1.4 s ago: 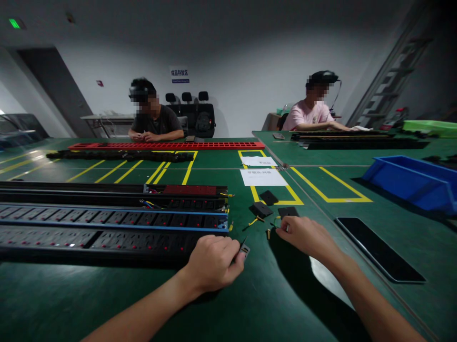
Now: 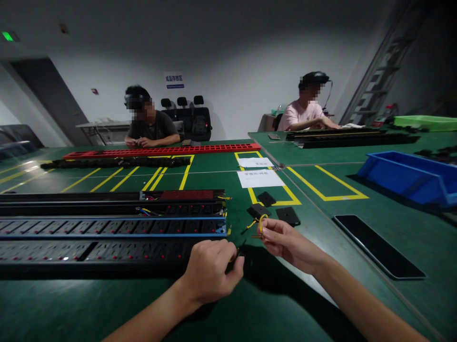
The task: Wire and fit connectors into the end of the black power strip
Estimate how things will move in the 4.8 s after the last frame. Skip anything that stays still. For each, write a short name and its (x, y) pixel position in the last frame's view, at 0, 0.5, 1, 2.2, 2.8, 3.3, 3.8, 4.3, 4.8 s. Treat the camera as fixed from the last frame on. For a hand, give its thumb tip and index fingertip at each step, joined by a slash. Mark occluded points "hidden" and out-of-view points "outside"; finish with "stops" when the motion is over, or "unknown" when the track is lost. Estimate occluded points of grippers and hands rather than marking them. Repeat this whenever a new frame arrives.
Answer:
curved yellow-green wire: (261, 222) (251, 248) (249, 247) (231, 229) (220, 212) (204, 208) stops
left hand: (239, 257)/(233, 266) (252, 275)/(248, 270) (249, 275)/(252, 272) (217, 219)/(214, 226) (214, 215)/(210, 220) (217, 217)/(207, 217) (217, 217)/(207, 219) (210, 212)/(204, 217) (210, 212)/(203, 216)
right hand: (261, 234)/(262, 234) (252, 264)/(251, 267) (252, 265)/(251, 263) (263, 217)/(262, 227) (261, 217)/(261, 228) stops

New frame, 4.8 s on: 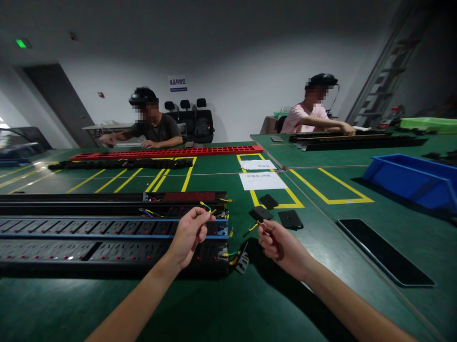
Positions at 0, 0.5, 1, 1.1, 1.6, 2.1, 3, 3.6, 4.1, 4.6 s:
right hand: (261, 220)/(263, 233) (261, 221)/(263, 232) (261, 221)/(262, 233) (261, 221)/(262, 233) (261, 221)/(262, 233) (260, 222)/(262, 233) (260, 223)/(262, 233) (257, 231)/(266, 248) (257, 233)/(263, 250) unknown

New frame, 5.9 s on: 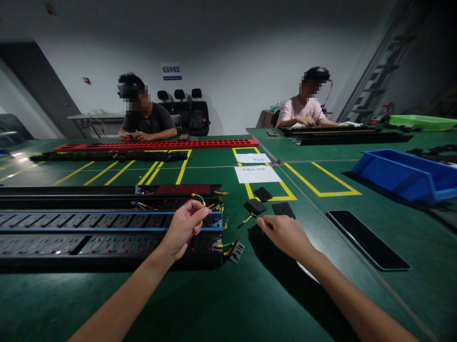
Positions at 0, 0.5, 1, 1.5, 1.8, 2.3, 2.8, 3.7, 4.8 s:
curved yellow-green wire: (201, 198) (201, 198) (201, 198) (201, 198) (201, 198) (202, 198) (202, 198) (214, 220) (223, 219)
left hand: (210, 209)/(203, 212) (211, 209)/(203, 211) (211, 210)/(203, 212) (211, 210)/(202, 211) (211, 209)/(202, 212) (211, 210)/(203, 212) (212, 210)/(204, 212) (218, 223)/(217, 222) (225, 218)/(225, 218)

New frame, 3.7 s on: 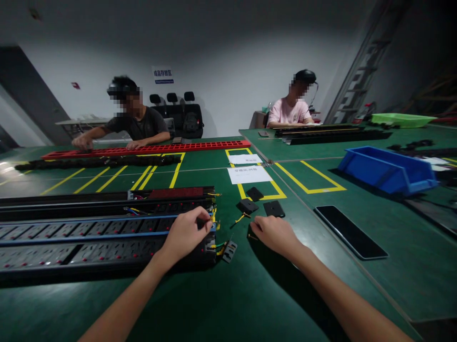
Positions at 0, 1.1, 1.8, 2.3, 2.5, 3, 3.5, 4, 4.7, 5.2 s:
curved yellow-green wire: (207, 221) (217, 220) stops
left hand: (210, 225)/(210, 224) (218, 219)/(219, 219) (217, 225)/(220, 223) stops

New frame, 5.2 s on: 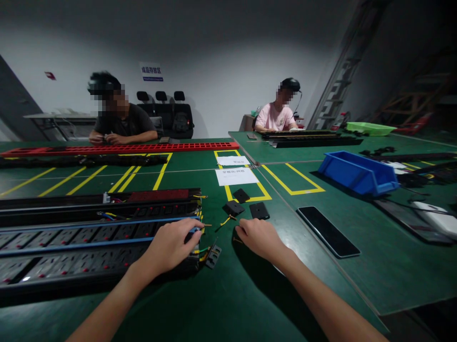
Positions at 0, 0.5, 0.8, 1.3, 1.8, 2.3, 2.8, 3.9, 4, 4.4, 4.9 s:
short yellow wire: (224, 223) (224, 223) (224, 223) (224, 223) (225, 223) (223, 211) stops
right hand: (240, 226)/(245, 235) (240, 226)/(244, 234) (239, 226)/(245, 234) (236, 225)/(240, 228) (235, 228)/(233, 230) (231, 234)/(224, 223) stops

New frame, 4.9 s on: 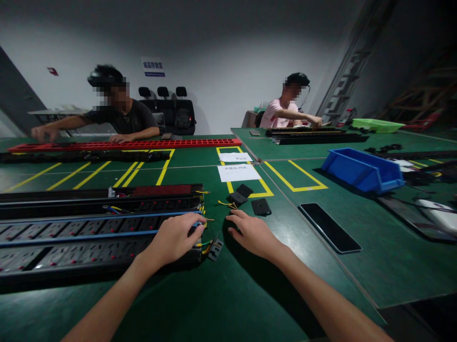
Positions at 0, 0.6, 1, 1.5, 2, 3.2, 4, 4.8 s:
black square end cap: (261, 207) (260, 207) (258, 207) (260, 207) (255, 210) (211, 227) (210, 229) (207, 231)
right hand: (232, 228)/(226, 219) (253, 209)/(252, 199) (254, 209)/(253, 202) (256, 204)/(261, 199) (252, 205)/(256, 207) (223, 225)/(212, 219) (225, 227)/(214, 217) (219, 226)/(209, 217)

